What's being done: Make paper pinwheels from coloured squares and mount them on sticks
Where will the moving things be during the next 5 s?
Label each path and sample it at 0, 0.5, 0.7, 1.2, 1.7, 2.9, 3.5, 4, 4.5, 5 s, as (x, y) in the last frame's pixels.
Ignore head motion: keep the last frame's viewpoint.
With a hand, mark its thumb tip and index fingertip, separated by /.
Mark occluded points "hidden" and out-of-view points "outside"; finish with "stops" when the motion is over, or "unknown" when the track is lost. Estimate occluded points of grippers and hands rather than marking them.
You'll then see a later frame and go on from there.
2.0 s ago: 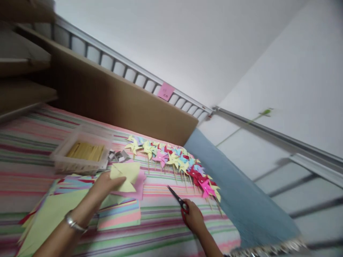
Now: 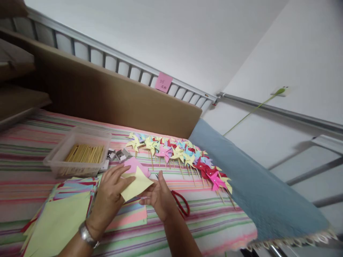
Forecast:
yellow paper square with diagonal cuts: (136, 185) (141, 182) (139, 184) (133, 183) (127, 178) (132, 183) (135, 192) (137, 192) (139, 188) (132, 185)
left hand: (119, 184)/(136, 177) (125, 169)/(132, 170) (132, 177)/(136, 178) (135, 182)/(135, 182) (129, 178)/(129, 176) (133, 184)/(133, 185) (134, 193)/(134, 190) (137, 190)/(136, 184) (139, 188)/(142, 183) (133, 184)/(132, 186)
right hand: (159, 171)/(140, 180) (149, 176)/(146, 178) (146, 179)/(144, 181) (143, 180)/(145, 171) (134, 192)/(127, 193) (137, 187)/(136, 189) (138, 192)/(139, 175) (139, 192)/(139, 179) (140, 187)/(141, 176) (138, 185)/(141, 174)

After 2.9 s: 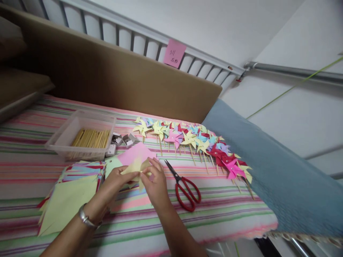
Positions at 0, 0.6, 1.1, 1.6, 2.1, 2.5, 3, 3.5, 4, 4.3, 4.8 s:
yellow paper square with diagonal cuts: (137, 170) (140, 179) (143, 179) (144, 176) (137, 172) (126, 166) (135, 171) (136, 173) (136, 175) (138, 178) (143, 191)
left hand: (139, 171)/(139, 171) (139, 180)/(140, 177) (142, 177)/(142, 170) (144, 175)/(147, 171) (138, 171)/(137, 172) (126, 165)/(124, 167) (136, 173)/(135, 172) (139, 175)/(138, 175) (140, 177)/(139, 177) (139, 179)/(140, 179) (142, 191)/(142, 194)
right hand: (143, 174)/(142, 175) (143, 179)/(145, 162) (145, 179)/(145, 166) (146, 175)/(147, 163) (144, 172)/(147, 160) (142, 178)/(134, 176) (139, 178)/(138, 178) (140, 178)/(139, 179) (141, 180)/(141, 180) (147, 175)/(149, 163) (143, 192)/(144, 189)

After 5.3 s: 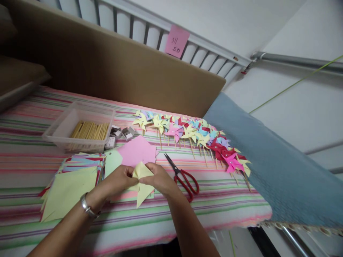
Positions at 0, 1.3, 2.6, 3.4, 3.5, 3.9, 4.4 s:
yellow paper square with diagonal cuts: (141, 181) (128, 159) (134, 166) (135, 167) (135, 167) (138, 175) (142, 176)
left hand: (140, 181)/(140, 184) (128, 158)/(126, 160) (137, 165)/(136, 165) (140, 168)/(139, 168) (139, 168)/(139, 168) (139, 175)/(139, 176) (143, 178)/(140, 179)
right hand: (142, 181)/(139, 172) (146, 165)/(144, 158) (137, 168)/(137, 173) (139, 168)/(142, 172) (139, 168)/(141, 172) (146, 166)/(149, 153) (146, 177)/(142, 156)

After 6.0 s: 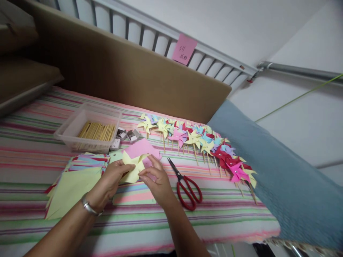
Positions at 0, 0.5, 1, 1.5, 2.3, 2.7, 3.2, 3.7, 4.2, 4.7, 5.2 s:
yellow paper square with diagonal cuts: (135, 166) (136, 166) (138, 170) (139, 172) (140, 170) (141, 173) (57, 130) (29, 125) (86, 140) (132, 158) (132, 164)
left hand: (137, 166)/(133, 167) (137, 167)/(135, 167) (140, 171)/(140, 170) (143, 171)/(142, 171) (143, 169)/(142, 169) (144, 173)/(145, 172) (66, 130)/(56, 136) (38, 128)/(30, 131) (91, 142)/(88, 140) (135, 158)/(132, 159) (135, 164)/(133, 166)
right hand: (142, 175)/(139, 174) (141, 179)/(137, 175) (141, 174)/(142, 177) (144, 173)/(146, 177) (148, 168)/(148, 168) (142, 174)/(143, 175) (123, 158)/(121, 158) (113, 155)/(113, 155) (144, 171)/(146, 171) (149, 163)/(150, 161) (154, 157)/(154, 159)

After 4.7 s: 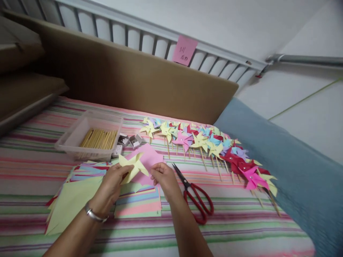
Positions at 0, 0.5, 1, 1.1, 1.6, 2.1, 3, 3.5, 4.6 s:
yellow paper square with diagonal cuts: (134, 166) (133, 174) (132, 172) (133, 173) (133, 175) (134, 176) (134, 178) (135, 178) (137, 179)
left hand: (137, 166)/(134, 168) (137, 173)/(135, 175) (135, 173)/(134, 174) (135, 173)/(134, 175) (137, 173)/(135, 175) (139, 175)/(140, 173) (140, 176)/(140, 176) (140, 176)/(139, 175) (142, 178)/(145, 173)
right hand: (152, 171)/(153, 168) (157, 165)/(158, 167) (158, 162)/(158, 165) (158, 162)/(158, 163) (141, 179)/(138, 180) (140, 179)/(138, 178) (141, 178)/(140, 179) (141, 178)/(142, 181) (142, 178)/(145, 180)

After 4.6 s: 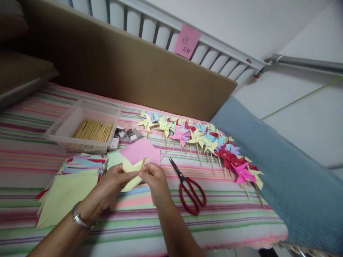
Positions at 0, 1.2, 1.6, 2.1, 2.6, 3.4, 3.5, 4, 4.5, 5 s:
yellow paper square with diagonal cuts: (134, 173) (134, 176) (136, 177) (135, 175) (131, 171) (134, 172) (134, 172) (134, 174) (129, 169) (135, 197)
left hand: (140, 172)/(142, 167) (139, 175)/(138, 175) (139, 175)/(136, 177) (140, 173)/(141, 170) (136, 170)/(139, 164) (139, 170)/(139, 168) (139, 171)/(138, 170) (139, 171)/(139, 169) (134, 168)/(133, 167) (132, 199)/(138, 199)
right hand: (140, 172)/(142, 174) (138, 174)/(143, 175) (138, 174)/(143, 175) (138, 172)/(142, 169) (138, 171)/(143, 158) (137, 172)/(138, 173) (138, 173)/(138, 174) (137, 173)/(138, 172) (144, 166)/(145, 163) (100, 130)/(95, 133)

